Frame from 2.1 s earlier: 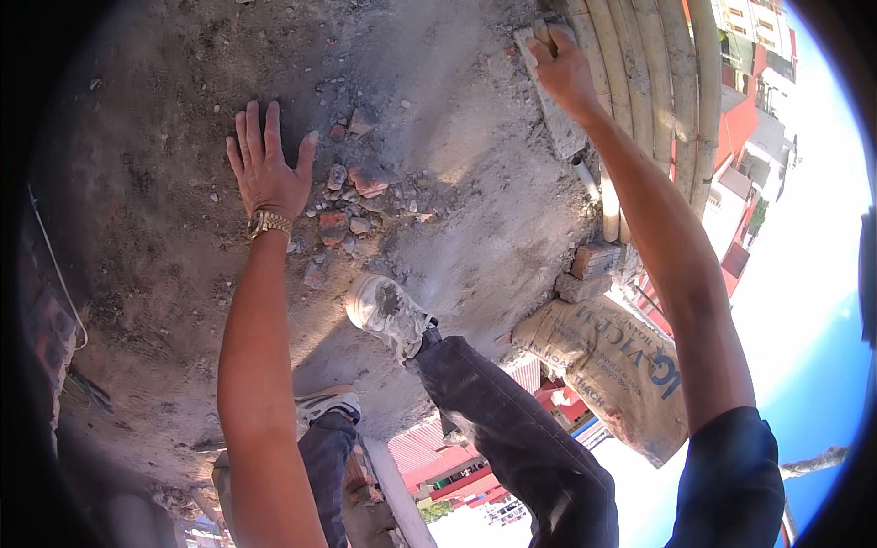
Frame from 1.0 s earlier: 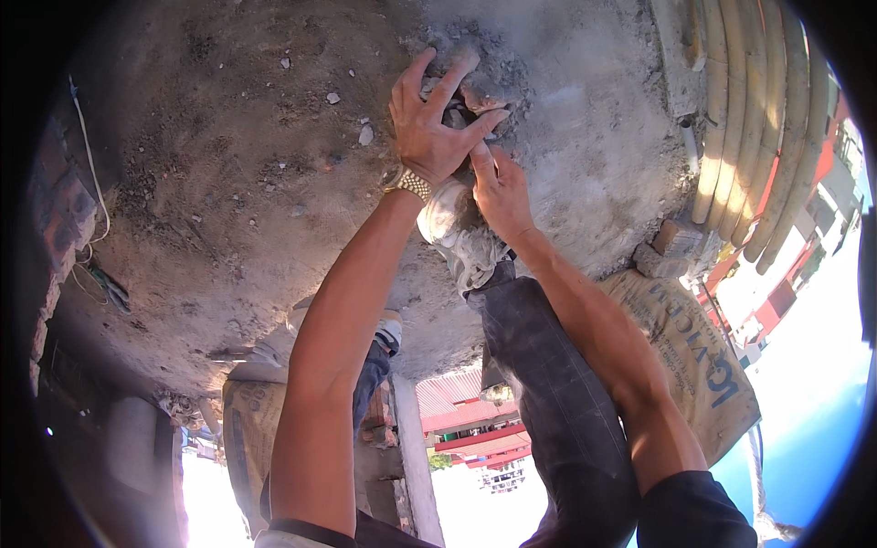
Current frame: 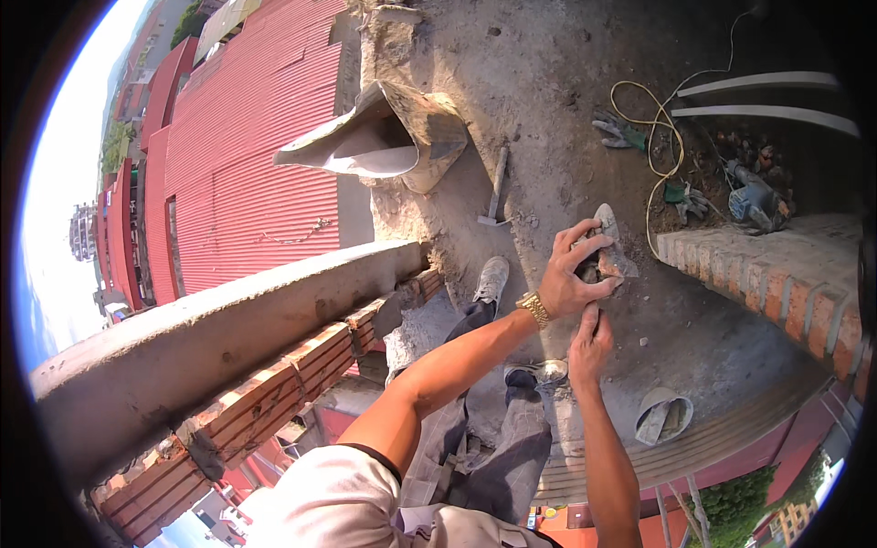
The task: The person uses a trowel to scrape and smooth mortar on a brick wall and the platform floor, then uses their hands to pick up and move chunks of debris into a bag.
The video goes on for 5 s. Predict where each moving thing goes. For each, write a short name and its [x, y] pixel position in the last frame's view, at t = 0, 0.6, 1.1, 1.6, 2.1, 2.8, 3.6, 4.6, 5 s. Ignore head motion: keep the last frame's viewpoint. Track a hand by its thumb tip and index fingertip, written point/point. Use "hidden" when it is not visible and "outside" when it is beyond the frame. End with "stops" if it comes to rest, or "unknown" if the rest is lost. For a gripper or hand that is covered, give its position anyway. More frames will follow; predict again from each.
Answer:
pointed steel trowel: [606, 249] [395, 133] [507, 251] [566, 422] [580, 386] [558, 398] [469, 207] [554, 318] [614, 399]
open brown cement sack: [391, 137] [385, 132] [416, 132] [401, 131] [401, 131] [401, 131] [401, 131] [414, 136] [396, 124]
handful of mortar rubble: hidden hidden hidden [551, 361] [551, 361] [552, 370] [467, 174] hidden hidden
left hand: [603, 286]/[602, 244] [373, 120]/[379, 132] [392, 133]/[390, 126] [530, 339]/[532, 321] [575, 373]/[589, 357] [568, 399]/[575, 396] [484, 187]/[479, 168] [483, 243]/[476, 223] [548, 306]/[549, 282]
right hand: [586, 308]/[581, 312] [369, 130]/[368, 140] [489, 322]/[501, 310] [546, 432]/[547, 433] [563, 406]/[575, 404] [551, 403]/[545, 401] [466, 234]/[468, 249] [528, 365]/[536, 357] [592, 412]/[598, 410]

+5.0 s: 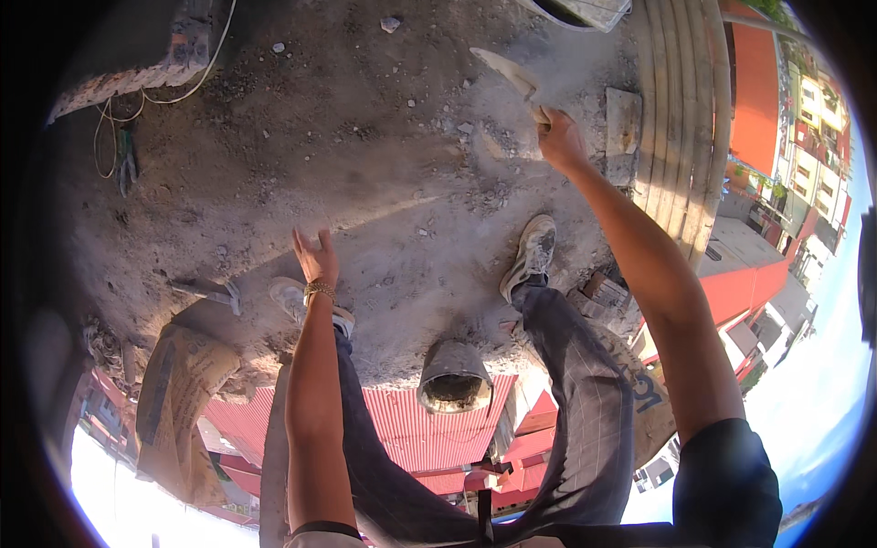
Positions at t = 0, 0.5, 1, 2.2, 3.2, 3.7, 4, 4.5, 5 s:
pointed steel trowel: [511, 75] [399, 19] hidden [513, 201] [149, 489] [138, 471] [181, 418] [675, 278] [622, 355]
handful of mortar rubble: hidden hidden [402, 126] [502, 179] [139, 468] hidden hidden hidden hidden
left hand: [317, 229]/[290, 227] [294, 123]/[261, 127] [230, 130]/[206, 139] [517, 175]/[504, 157] [131, 471]/[127, 474] [173, 447]/[173, 441] [177, 464]/[180, 467] [232, 328]/[221, 304] [141, 105]/[159, 75]
right hand: [534, 123]/[535, 107] [436, 45]/[423, 29] [314, 42]/[306, 38] [522, 212]/[522, 213] [160, 505]/[169, 493] [174, 491]/[156, 478] [255, 460]/[243, 441] [670, 327]/[670, 314] [620, 375]/[621, 365]

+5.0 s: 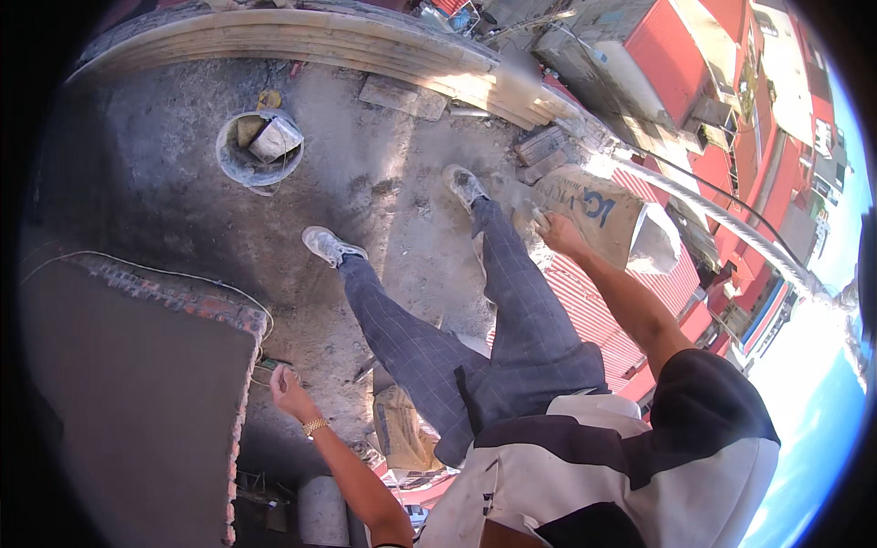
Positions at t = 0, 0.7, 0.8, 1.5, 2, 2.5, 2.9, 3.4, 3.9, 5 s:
pointed steel trowel: [534, 214] [399, 361] [384, 348] [422, 261] [449, 249] [483, 322] [495, 309] [513, 268] [499, 251] [483, 260]
mortar bucket with wire handle: [512, 284] [512, 284] [512, 284] [512, 284] [512, 284] [516, 289] [472, 241] [412, 162] [424, 163] [473, 216]
left hand: [289, 367]/[285, 362] [283, 234]/[281, 228] [315, 206]/[311, 198] [383, 184]/[383, 161] [449, 203]/[458, 182] [527, 307]/[525, 296] [510, 258]/[497, 258] [436, 148]/[413, 157] [447, 145]/[422, 154] [524, 232]/[507, 232]
right hand: [541, 229]/[545, 216] [392, 361]/[394, 359] [378, 352]/[382, 349] [398, 268]/[403, 271] [425, 263]/[432, 264] [471, 308]/[468, 310] [478, 309]/[479, 309] [490, 271]/[491, 271] [483, 265]/[485, 265] [456, 264]/[458, 264]

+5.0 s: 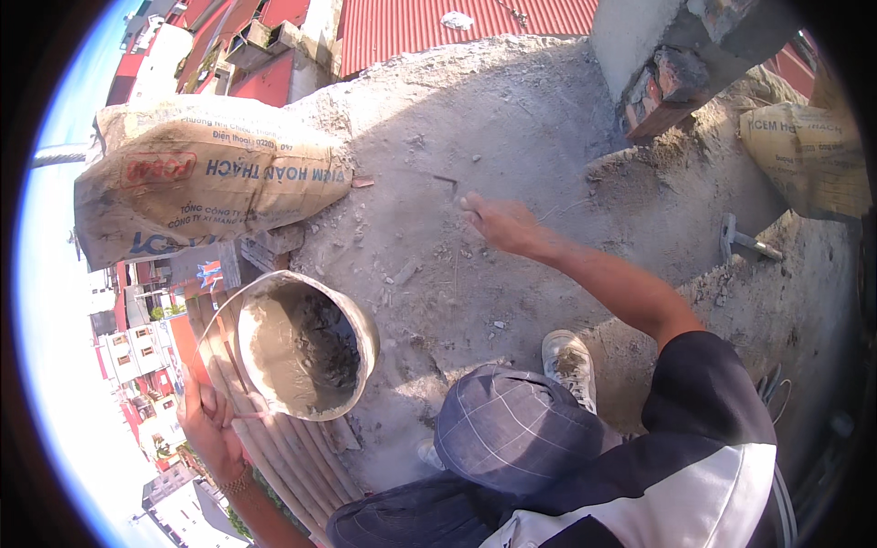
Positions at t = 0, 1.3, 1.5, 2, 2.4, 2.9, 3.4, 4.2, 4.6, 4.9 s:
pointed steel trowel: [438, 179] [385, 282] [340, 208] [290, 271] [323, 311] [339, 251] [440, 258] [430, 329] [477, 419] hidden
mortar bucket with wire handle: [304, 345] [365, 114] stops
short grey plastic pipe: [297, 343] [297, 343] [297, 343] [297, 343] [297, 343] [333, 326] [429, 342] [394, 303] [339, 225] hidden
handful of mortar rubble: hidden hidden hidden hidden hidden [405, 325] [405, 325] [410, 295] [488, 259] hidden
left hand: [184, 369]/[199, 394] [305, 336]/[304, 339] [378, 391]/[366, 406] unknown
right hand: [476, 220]/[481, 209] [424, 275]/[420, 260] [382, 224]/[383, 210] [326, 269]/[324, 257] [352, 287]/[345, 279] [378, 247]/[372, 237] [482, 263]/[493, 254] [436, 345]/[452, 342] outside/[520, 503] unknown

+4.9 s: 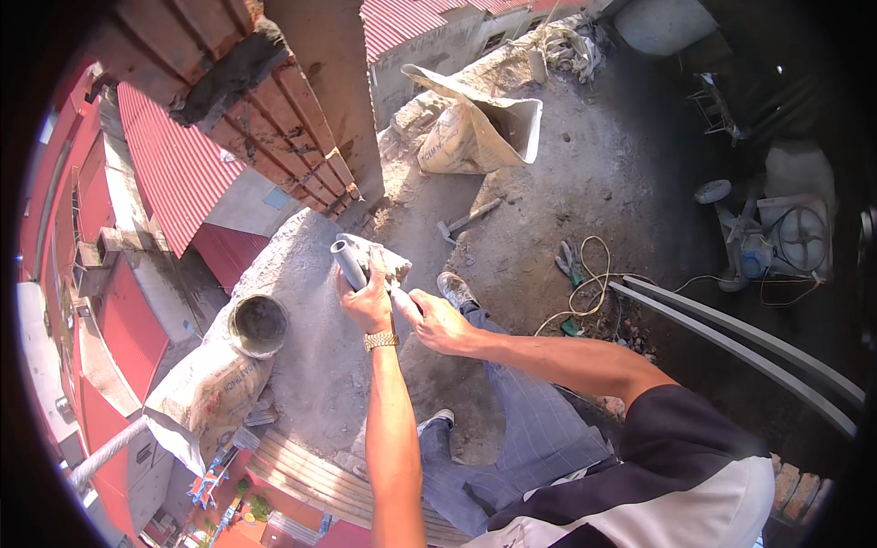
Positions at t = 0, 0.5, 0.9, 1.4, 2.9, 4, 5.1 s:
pointed steel trowel: [391, 274] [526, 123] [526, 118] [524, 111] [285, 373] [371, 379] [524, 180]
open brown cement sack: [473, 126] [473, 126] [447, 126] [473, 131] stops
short grey plastic pipe: [349, 266] [493, 112] hidden hidden hidden hidden hidden
handful of mortar rubble: [381, 259] [516, 107] hidden hidden hidden hidden hidden
handful of mortar rubble: hidden hidden hidden hidden [367, 383] [363, 383] [493, 174]
left hand: [379, 261]/[362, 261] [516, 110]/[501, 118] [466, 121]/[450, 131] [503, 191]/[493, 176] [363, 427]/[367, 442] [354, 379]/[349, 386] [506, 161]/[493, 153]
right hand: [402, 305]/[413, 310] [533, 143]/[537, 156] [537, 127]/[534, 132] [540, 111]/[533, 129] [292, 367]/[288, 368] [374, 379]/[382, 369] [536, 208]/[537, 221]

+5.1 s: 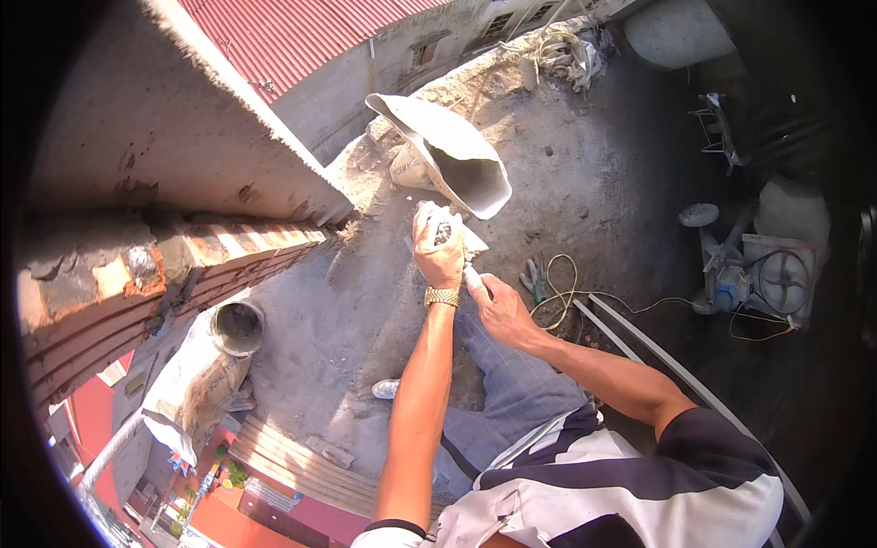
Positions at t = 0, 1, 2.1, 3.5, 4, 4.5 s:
pointed steel trowel: [469, 249] [424, 269] hidden [361, 353] [467, 220] [490, 174]
open brown cement sack: [441, 153] [441, 153] [441, 153] [441, 153] [441, 153] [428, 142]
handful of mortar rubble: hidden hidden [344, 360] [347, 354] [435, 203] hidden
left hand: [456, 222]/[444, 213] [397, 373]/[387, 375] [359, 362]/[362, 382] [339, 352]/[332, 354] [440, 195]/[430, 195] [444, 157]/[432, 170]
right hand: [474, 284]/[476, 289] [470, 296]/[474, 291] [295, 348]/[290, 350] [375, 364]/[388, 358] [484, 238]/[495, 249] [477, 165]/[478, 167]

